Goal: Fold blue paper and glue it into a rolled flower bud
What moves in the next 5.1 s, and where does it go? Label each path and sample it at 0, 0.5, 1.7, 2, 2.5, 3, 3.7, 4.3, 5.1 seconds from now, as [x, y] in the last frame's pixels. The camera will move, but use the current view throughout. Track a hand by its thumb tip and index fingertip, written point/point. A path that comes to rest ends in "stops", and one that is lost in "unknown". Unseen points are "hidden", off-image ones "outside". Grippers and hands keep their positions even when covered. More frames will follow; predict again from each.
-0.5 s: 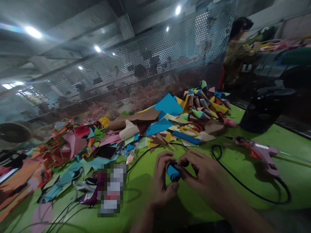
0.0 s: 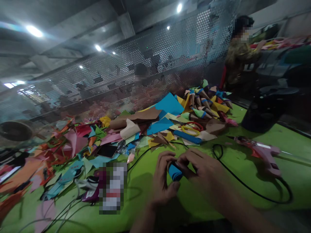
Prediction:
blue rolled paper flower bud: [174, 172] [169, 166] [166, 165] [165, 164] [165, 165] [165, 167] [167, 171] [168, 173] [171, 174]
left hand: [180, 182]/[178, 162] [170, 175]/[173, 159] [168, 172]/[170, 158] [167, 172]/[166, 157] [168, 172]/[167, 157] [170, 176]/[168, 157] [174, 183]/[168, 159] [174, 189]/[169, 160] [176, 187]/[169, 160]
right hand: [180, 161]/[181, 165] [187, 164]/[182, 165] [184, 161]/[182, 163] [182, 168]/[176, 168] [180, 168]/[173, 165] [178, 169]/[174, 168] [175, 172]/[174, 172] [177, 165]/[176, 169] [187, 165]/[177, 168]

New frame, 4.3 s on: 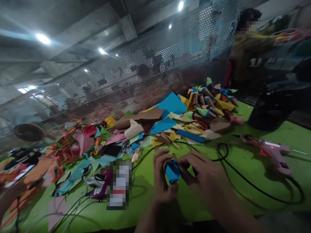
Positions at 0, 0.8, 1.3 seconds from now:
right hand: [181, 164]/[180, 167] [190, 164]/[180, 166] [181, 160]/[178, 167]

